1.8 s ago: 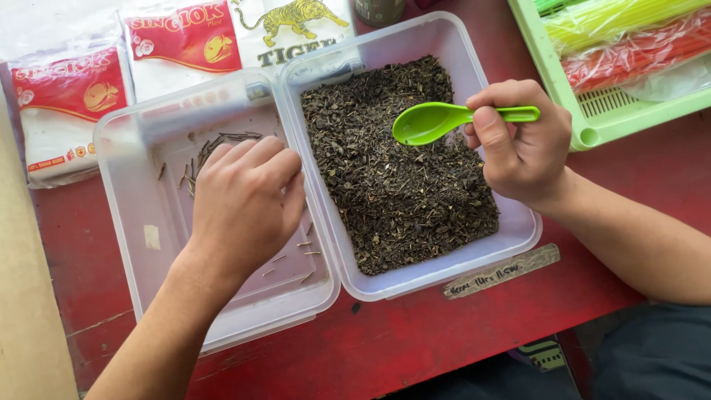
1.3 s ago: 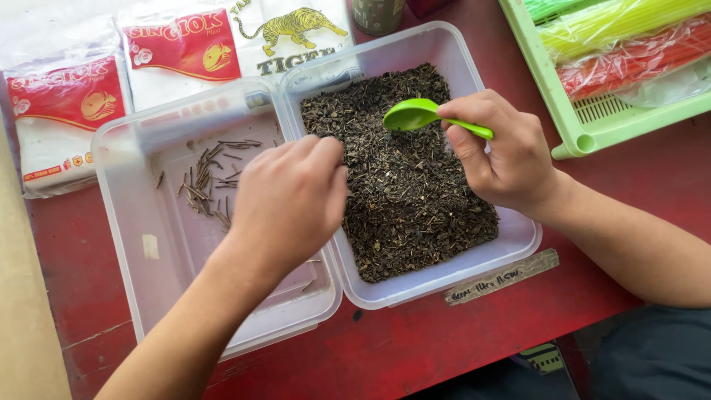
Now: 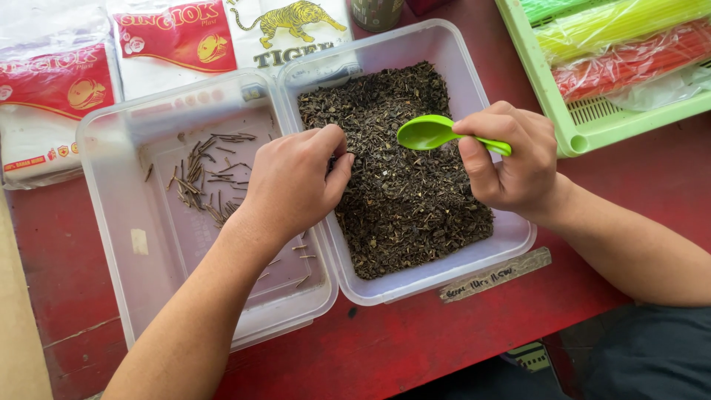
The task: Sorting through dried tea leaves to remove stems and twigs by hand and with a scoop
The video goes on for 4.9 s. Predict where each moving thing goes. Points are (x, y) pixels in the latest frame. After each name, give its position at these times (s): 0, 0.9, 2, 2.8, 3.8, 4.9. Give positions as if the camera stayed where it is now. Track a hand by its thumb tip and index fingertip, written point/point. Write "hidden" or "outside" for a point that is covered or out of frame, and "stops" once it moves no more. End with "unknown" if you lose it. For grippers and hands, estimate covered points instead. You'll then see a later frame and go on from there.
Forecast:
green plastic spoon: (441, 132) (439, 157) (421, 119) (425, 112) (430, 128) (443, 130)
left hand: (348, 155)/(336, 157) (361, 169)/(358, 168) (357, 173)/(344, 174) (355, 172)/(338, 176) (355, 171)/(341, 174) (352, 173)/(348, 170)
right hand: (463, 137)/(454, 127) (471, 174)/(454, 156) (437, 138)/(428, 126) (435, 119)/(431, 103) (449, 128)/(440, 120) (461, 142)/(455, 129)

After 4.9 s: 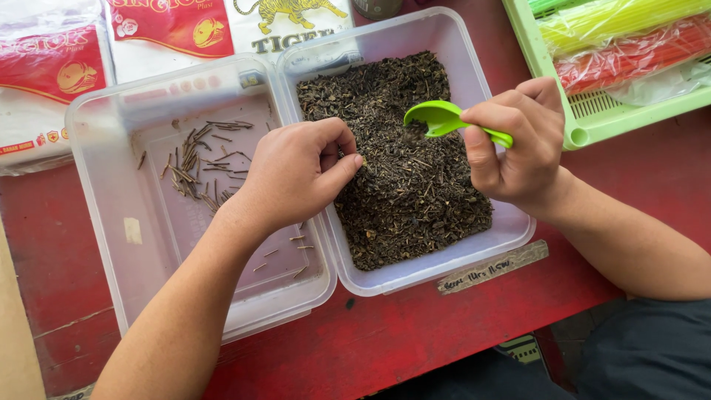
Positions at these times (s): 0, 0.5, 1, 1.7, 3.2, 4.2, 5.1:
green plastic spoon: (449, 118) (463, 148) (470, 168) (454, 151) (429, 143) (437, 136) (453, 107)
left hand: (355, 162)/(350, 159) (354, 162)/(351, 158) (351, 159)/(344, 161) (362, 158)/(348, 162) (353, 179)/(354, 180) (316, 165)/(302, 185) (280, 170)/(235, 195)
right hand: (468, 131)/(461, 118) (473, 140)/(475, 143) (485, 126)/(482, 136) (488, 107)/(481, 121) (465, 126)/(461, 129) (472, 116)/(464, 119) (493, 109)/(480, 105)

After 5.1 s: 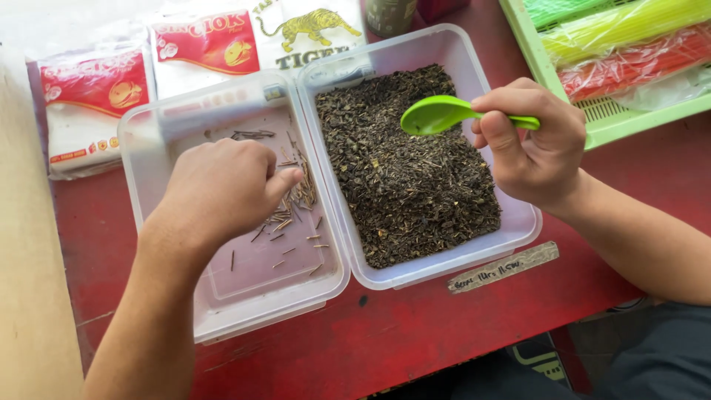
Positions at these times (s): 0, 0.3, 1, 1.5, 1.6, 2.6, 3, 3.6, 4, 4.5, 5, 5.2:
green plastic spoon: (453, 112) (436, 83) (431, 115) (461, 144) (464, 148) (462, 134) (431, 137) (427, 134) (428, 136) (429, 137) (432, 144) (439, 159)
left hand: (298, 172)/(258, 196) (353, 157)/(322, 172) (371, 155)/(337, 175) (366, 162)/(331, 178) (366, 161)/(331, 178) (366, 156)/(335, 178) (368, 144)/(333, 175) (367, 185)/(351, 182) (365, 188)/(379, 185) (382, 181)/(386, 181) (381, 152)/(379, 151) (374, 147)/(374, 146)
right hand: (489, 113)/(478, 110) (465, 102)/(450, 91) (439, 118)/(436, 112) (472, 155)/(473, 145) (476, 152)/(475, 146) (498, 88)/(481, 109) (457, 81)/(447, 106) (455, 92)/(446, 107) (454, 97)/(446, 110) (457, 100)/(448, 111) (461, 139)/(454, 137) (468, 165)/(464, 158)

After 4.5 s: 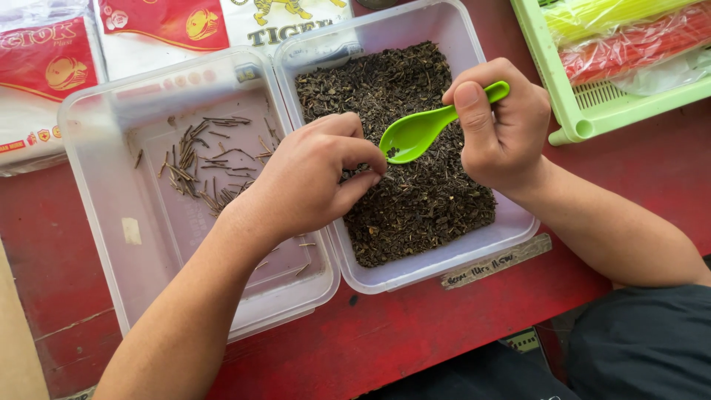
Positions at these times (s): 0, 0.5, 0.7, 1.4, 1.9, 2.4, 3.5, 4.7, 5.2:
green plastic spoon: (430, 128) (437, 138) (446, 157) (442, 158) (439, 157) (436, 159) (410, 154) (423, 135) (416, 128)
left hand: (377, 176)/(381, 176) (377, 146)/(376, 145) (370, 140)/(370, 139) (360, 132)/(354, 138) (354, 167)/(359, 171) (327, 159)/(327, 159) (348, 144)/(330, 158) (353, 147)/(331, 149) (355, 143)/(341, 132)
right hand: (465, 86)/(452, 98) (472, 135)/(461, 130) (481, 167)/(472, 154) (478, 162)/(465, 149) (473, 158)/(460, 146) (465, 162)/(455, 148) (426, 150)/(429, 148) (453, 130)/(452, 125) (445, 121)/(447, 112)

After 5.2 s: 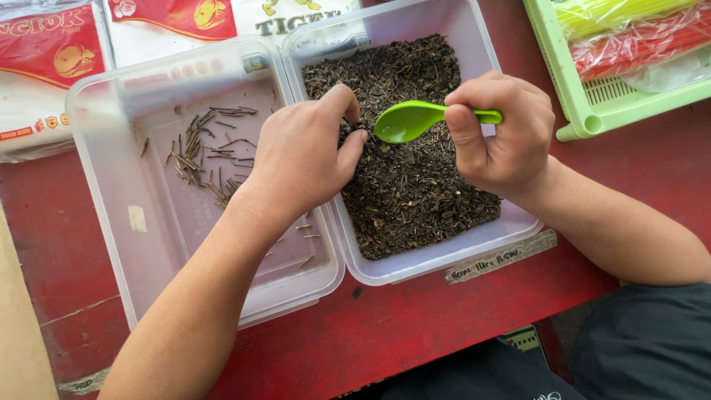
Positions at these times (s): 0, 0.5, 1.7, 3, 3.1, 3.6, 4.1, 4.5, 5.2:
green plastic spoon: (424, 118) (421, 120) (421, 122) (430, 118) (429, 117) (434, 105) (435, 113) (435, 109) (435, 120)
left hand: (361, 134)/(347, 123) (368, 135)/(346, 126) (376, 141)/(347, 134) (394, 152)/(360, 149) (386, 150)/(360, 150) (362, 142)/(368, 143) (357, 141)/(371, 146) (357, 138)/(369, 143) (351, 131)/(356, 147)
right hand: (454, 110)/(456, 102) (448, 100)/(450, 100) (446, 95)/(449, 97) (469, 74)/(465, 88) (472, 75)/(467, 87) (474, 94)/(471, 95) (467, 124)/(468, 112) stops

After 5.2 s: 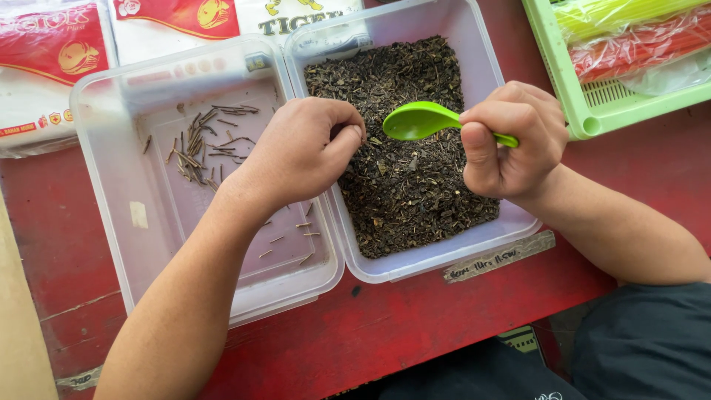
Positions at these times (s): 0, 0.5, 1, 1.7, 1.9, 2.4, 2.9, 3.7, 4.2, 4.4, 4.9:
green plastic spoon: (435, 120) (438, 124) (437, 127) (438, 126) (437, 126) (436, 128) (436, 130) (446, 89) (422, 99) (424, 106) (425, 114)
left hand: (352, 131)/(357, 146) (356, 127)/(362, 143) (356, 130)/(361, 146) (355, 129)/(359, 146) (354, 129)/(358, 145) (344, 127)/(351, 142) (306, 144)/(296, 159) (321, 158)/(293, 176) (345, 122)/(347, 113) (349, 127)/(349, 119) (355, 130)/(356, 117)
right hand: (471, 129)/(470, 118) (466, 127)/(462, 119) (463, 128)/(460, 122) (463, 122)/(461, 119) (463, 121)/(462, 117) (459, 123)/(459, 120) (458, 128)/(457, 121) (483, 70)/(464, 58) (448, 113)/(441, 98) (453, 113)/(444, 100) (459, 108)/(446, 105)

